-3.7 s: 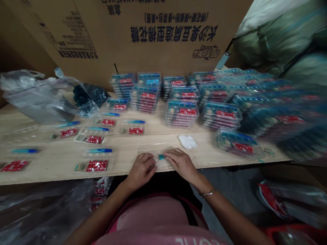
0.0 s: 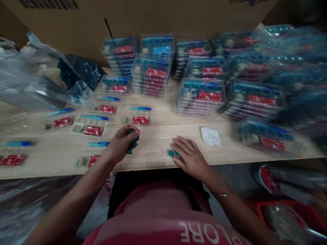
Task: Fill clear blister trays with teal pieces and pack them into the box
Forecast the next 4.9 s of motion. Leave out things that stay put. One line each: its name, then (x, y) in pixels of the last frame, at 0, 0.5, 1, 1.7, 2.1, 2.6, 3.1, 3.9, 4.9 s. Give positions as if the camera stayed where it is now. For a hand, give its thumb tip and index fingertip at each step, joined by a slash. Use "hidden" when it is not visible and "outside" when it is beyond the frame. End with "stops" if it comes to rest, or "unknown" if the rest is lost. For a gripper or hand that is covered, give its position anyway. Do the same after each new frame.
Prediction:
clear blister tray: (163, 156) (179, 146) (175, 148) (175, 148) (175, 148) (175, 148) (175, 148) (157, 154) (158, 154)
small teal piece: hidden (144, 150) (145, 155) (173, 146) (174, 144) hidden hidden hidden hidden
small teal piece: hidden hidden hidden hidden (140, 143) (166, 146) (159, 148) (155, 147) hidden
small teal piece: hidden hidden hidden hidden hidden hidden hidden (143, 158) (147, 147)
left hand: (140, 132)/(136, 133) (136, 147)/(132, 136) (139, 160)/(137, 158) (143, 155)/(144, 154) (138, 153)/(139, 153) (159, 165)/(162, 158) (136, 151)/(138, 151) (144, 161)/(146, 156) (146, 157)/(144, 155)
right hand: (176, 157)/(172, 146) (177, 147)/(172, 145) (147, 158)/(146, 159) (175, 148)/(172, 149) (143, 143)/(140, 142) (167, 146)/(166, 150) (159, 147)/(161, 151) (154, 149)/(151, 150) (151, 151)/(149, 153)

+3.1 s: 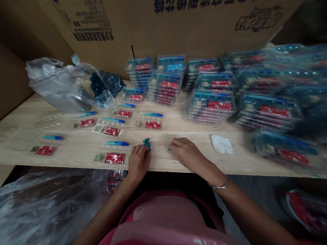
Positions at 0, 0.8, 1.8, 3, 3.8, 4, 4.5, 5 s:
clear blister tray: (176, 147) (171, 148) (172, 146) (186, 162) (165, 121) (164, 121) (162, 126) (160, 125)
clear pack with red sachet and blue tube: (152, 121) (152, 121) (152, 121) (152, 121) (152, 121) (164, 129) (163, 131) (162, 131)
small teal piece: (169, 150) (165, 148) hidden (181, 161) hidden hidden hidden hidden
small teal piece: hidden (154, 157) (159, 147) (173, 160) hidden hidden hidden hidden
left hand: (148, 151)/(149, 151) (154, 160)/(157, 156) (157, 156)/(155, 154) (166, 146)/(167, 137) (152, 117)/(150, 113) (152, 118)/(151, 114) (152, 123)/(154, 120) (154, 127)/(156, 121)
right hand: (170, 148)/(171, 153) (165, 150)/(162, 151) (162, 151)/(160, 153) (205, 175)/(199, 162) (176, 122)/(177, 113) (176, 123)/(175, 117) (164, 138)/(168, 124) (161, 143)/(164, 126)

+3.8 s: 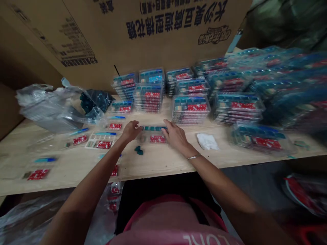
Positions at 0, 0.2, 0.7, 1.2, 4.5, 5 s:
left hand: (141, 126)/(139, 123) (141, 128)/(141, 123) (143, 132)/(144, 128) (144, 135)/(146, 130) outside unknown
right hand: (163, 128)/(163, 119) (163, 129)/(162, 123) (154, 144)/(157, 130) (153, 150)/(153, 134) unknown

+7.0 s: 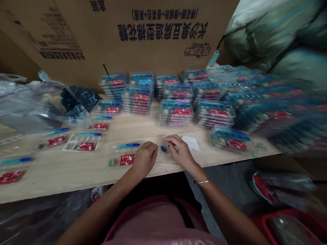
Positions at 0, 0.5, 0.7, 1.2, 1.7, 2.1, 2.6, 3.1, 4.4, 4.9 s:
small teal piece: (163, 148) (164, 149) (164, 147) (165, 160) (170, 156) (174, 154) stops
small teal piece: hidden hidden hidden (178, 146) (178, 146) (178, 146) (177, 144) (170, 171) (171, 155) (171, 155)
left hand: (155, 149)/(159, 150) (159, 148)/(163, 150) (160, 148)/(163, 148) (167, 167)/(161, 161) (165, 180)/(157, 173) (164, 164)/(167, 163) (164, 164)/(167, 162) (170, 173)/(172, 173) (82, 121)/(83, 118) (83, 110)/(79, 108)
right hand: (170, 145)/(163, 143) (168, 150)/(163, 150) (168, 149)/(165, 149) (168, 164)/(169, 165) (165, 184)/(165, 184) (176, 157)/(175, 156) (179, 145)/(176, 144) (172, 173)/(170, 168) unknown

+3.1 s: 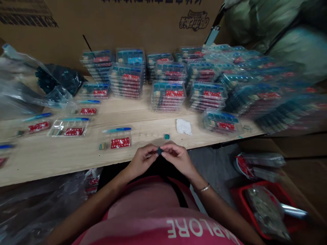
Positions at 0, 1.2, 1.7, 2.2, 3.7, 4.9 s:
small teal piece: (159, 151) (161, 136) stops
small teal piece: hidden hidden hidden hidden (124, 129) (154, 136)
handful of teal pieces: hidden hidden hidden (39, 81) (123, 113) (123, 113)
left hand: (159, 153)/(162, 154) (63, 103)/(65, 101) (65, 94)/(60, 91) (38, 81)/(43, 82) (123, 132)/(123, 128) (145, 153)/(148, 148)

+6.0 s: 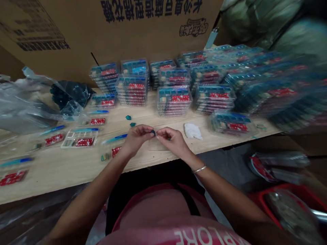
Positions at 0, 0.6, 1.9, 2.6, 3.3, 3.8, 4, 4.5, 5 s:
small teal piece: (153, 133) (154, 143) (153, 158) (153, 162) (156, 144) (156, 144) (155, 145) (156, 146) (158, 158)
left hand: (155, 134)/(152, 129) (158, 145)/(152, 141) (155, 161)/(153, 157) (154, 163)/(151, 161) (152, 150)/(155, 154) (151, 150)/(155, 151) (151, 150)/(155, 151) (159, 152)/(156, 144) (161, 161)/(159, 161)
right hand: (158, 137)/(158, 137) (158, 146)/(157, 148) (156, 159)/(156, 163) (154, 168)/(156, 163) (160, 143)/(159, 144) (159, 144)/(154, 146) (159, 144)/(156, 146) (157, 149)/(159, 148) (159, 164)/(163, 161)

